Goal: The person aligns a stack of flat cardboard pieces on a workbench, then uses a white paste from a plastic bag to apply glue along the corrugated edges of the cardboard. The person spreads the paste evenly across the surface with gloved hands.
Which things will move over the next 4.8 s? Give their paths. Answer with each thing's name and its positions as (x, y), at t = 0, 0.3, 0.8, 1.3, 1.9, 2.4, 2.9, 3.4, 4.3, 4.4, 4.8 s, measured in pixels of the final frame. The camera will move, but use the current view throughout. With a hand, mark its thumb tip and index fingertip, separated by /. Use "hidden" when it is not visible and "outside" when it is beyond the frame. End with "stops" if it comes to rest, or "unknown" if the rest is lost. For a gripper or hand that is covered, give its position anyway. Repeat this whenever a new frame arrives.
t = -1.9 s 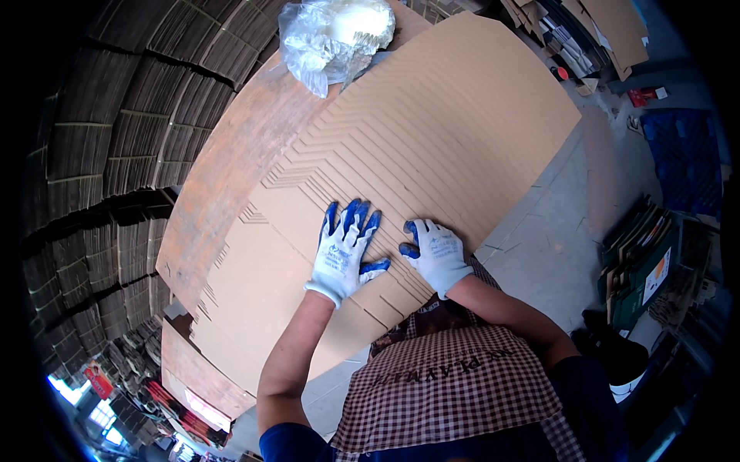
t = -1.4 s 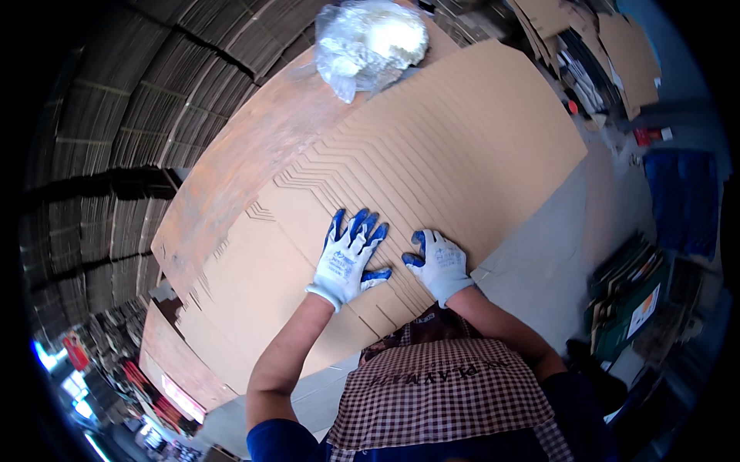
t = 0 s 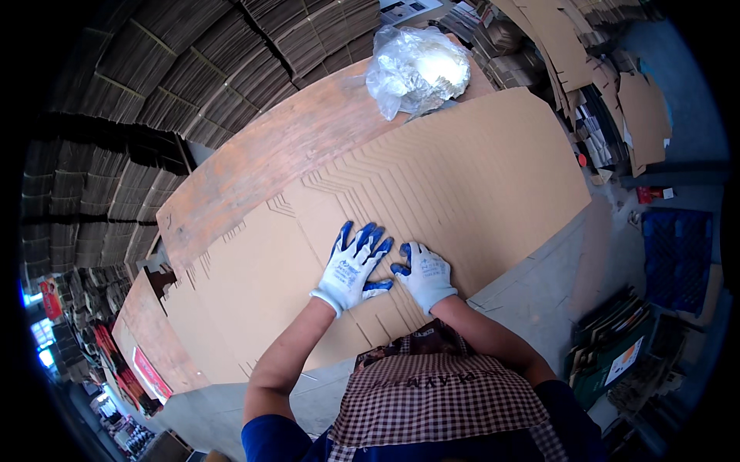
left hand: (391, 285)/(391, 240) (390, 285)/(390, 241) (389, 285)/(389, 241) (387, 287)/(386, 242) (384, 289)/(380, 245) (369, 280)/(355, 236) (361, 269)/(341, 230) (363, 271)/(343, 231) (363, 274)/(344, 237) (363, 274)/(344, 238) (357, 279)/(338, 242)
right hand: (394, 268)/(405, 252) (395, 268)/(407, 251) (395, 268)/(407, 251) (388, 270)/(399, 252) (389, 271)/(402, 251) (381, 275)/(392, 256) (382, 276)/(393, 256) (383, 275)/(394, 256) (415, 213)/(416, 205) (421, 165)/(418, 159) (409, 128)/(405, 122)

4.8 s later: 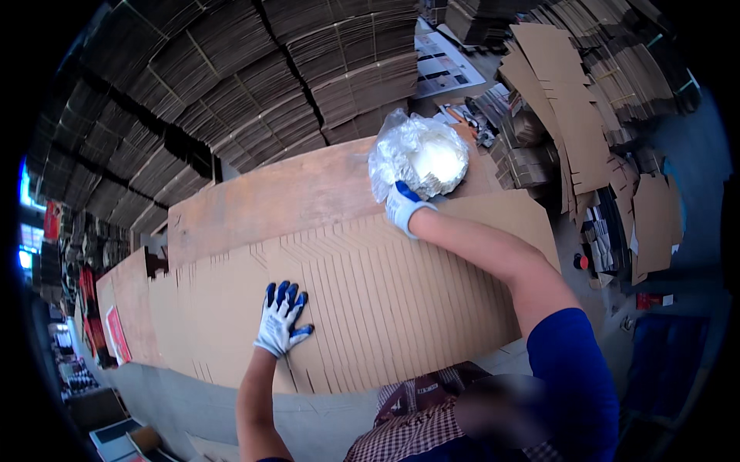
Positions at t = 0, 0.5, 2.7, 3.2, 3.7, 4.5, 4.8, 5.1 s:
glue brush: hidden hidden (434, 151) (457, 153) (447, 152) (555, 247) (493, 242) (546, 247)
left hand: (312, 330)/(305, 294) (313, 330)/(306, 297) (450, 333)/(447, 316) (437, 334)/(434, 319) (435, 342)/(432, 326) (452, 364)/(462, 339) stops
right hand: (399, 209)/(399, 202) (396, 205)/(392, 197) (437, 145)/(444, 139) (469, 138)/(461, 137) (451, 134)/(441, 125) (547, 247)/(554, 240) (496, 249)/(507, 234) (550, 255)/(560, 251)

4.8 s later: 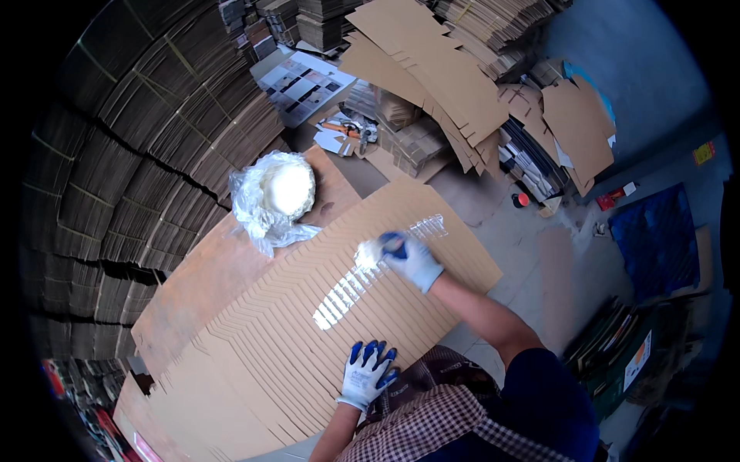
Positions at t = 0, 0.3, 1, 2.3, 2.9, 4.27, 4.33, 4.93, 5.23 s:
stack of flat cardboard sheets: (289, 349) (289, 349) (289, 349) (289, 349) (289, 349) (315, 353) (315, 352) (331, 344) (335, 333)
glue brush: (379, 249) (437, 227) (402, 293) (415, 242) (404, 229) (429, 224) (430, 223) (451, 214) (482, 228)
left hand: (394, 375)/(393, 351) (392, 374)/(391, 352) (390, 374)/(390, 352) (380, 368)/(374, 346) (363, 216)/(359, 198) (385, 202)/(383, 191) (382, 201)/(380, 190) (380, 199)/(375, 190) (386, 192)/(380, 178)
right hand: (385, 254)/(391, 234) (443, 233)/(454, 223) (411, 285)/(422, 273) (420, 251)/(427, 237) (404, 231)/(420, 217) (432, 225)/(443, 214) (432, 223)/(443, 212) (448, 213)/(459, 204) (481, 231)/(489, 222)

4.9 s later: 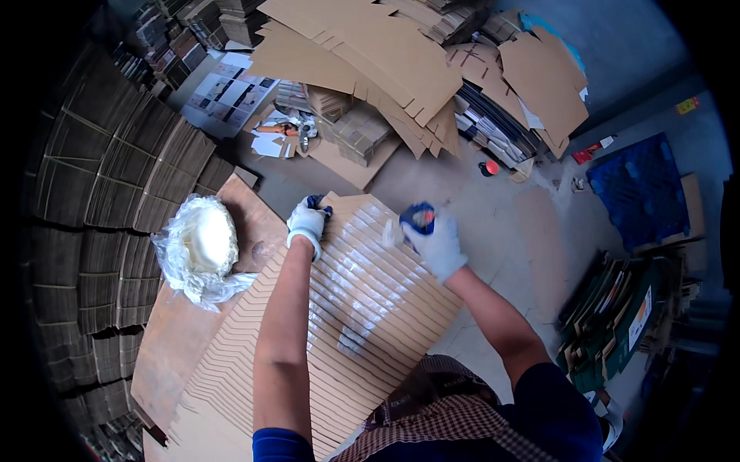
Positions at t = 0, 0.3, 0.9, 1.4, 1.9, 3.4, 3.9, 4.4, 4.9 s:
stack of flat cardboard sheets: (312, 364) (310, 356) (284, 374) stops
glue brush: (405, 228) (447, 235) (462, 249) (438, 279) (399, 317) (375, 323) (361, 321) (292, 356) (287, 322)
left hand: (326, 210)/(319, 200) (326, 208)/(317, 191) (338, 388)/(331, 377) (338, 387)/(331, 375) (339, 384)/(332, 373) (341, 382)/(333, 375) (334, 394)/(321, 384) (235, 424)/(222, 417) (235, 423)/(223, 416)
right hand: (400, 227)/(414, 212) (445, 240)/(454, 226) (456, 256)/(468, 240) (432, 292)/(441, 273) (411, 345)/(398, 331) (399, 352)/(383, 344) (359, 333)/(351, 314) (296, 367)/(293, 345) (284, 334)/(287, 315)

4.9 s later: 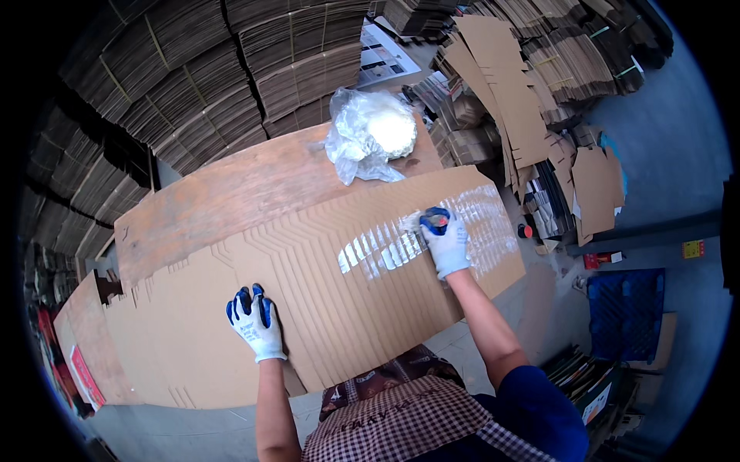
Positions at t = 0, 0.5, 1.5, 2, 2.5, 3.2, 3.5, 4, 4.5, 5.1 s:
glue brush: (424, 221) (441, 209) (421, 271) (459, 239) (452, 221) (364, 240) (334, 247) (288, 261) (297, 298) (311, 339)
right hand: (415, 228)/(427, 216) (438, 208)/(451, 202) (431, 285)/(432, 269) (460, 258)/(460, 245) (448, 242)/(451, 228) (353, 254)/(363, 236) (328, 259)/(334, 238) (288, 268)/(294, 247) (298, 305)/(304, 286) (314, 350)/(314, 331)

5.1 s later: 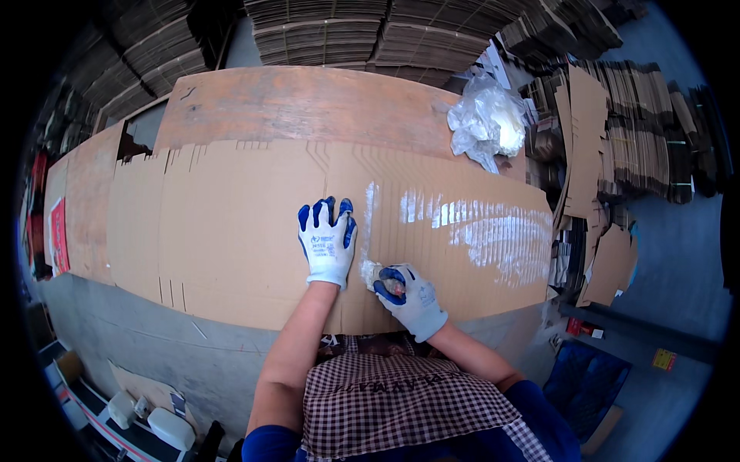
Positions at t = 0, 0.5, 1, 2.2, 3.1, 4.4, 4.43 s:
glue brush: (378, 278) (387, 289) (449, 284) (388, 253) (393, 211) (373, 270) (372, 272)
right hand: (377, 291)/(385, 272) (389, 305)/(399, 287) (448, 312)/(450, 292) (390, 276)/(390, 256) (387, 216)/(397, 202) (371, 280)/(381, 262) (370, 283)/(380, 265)

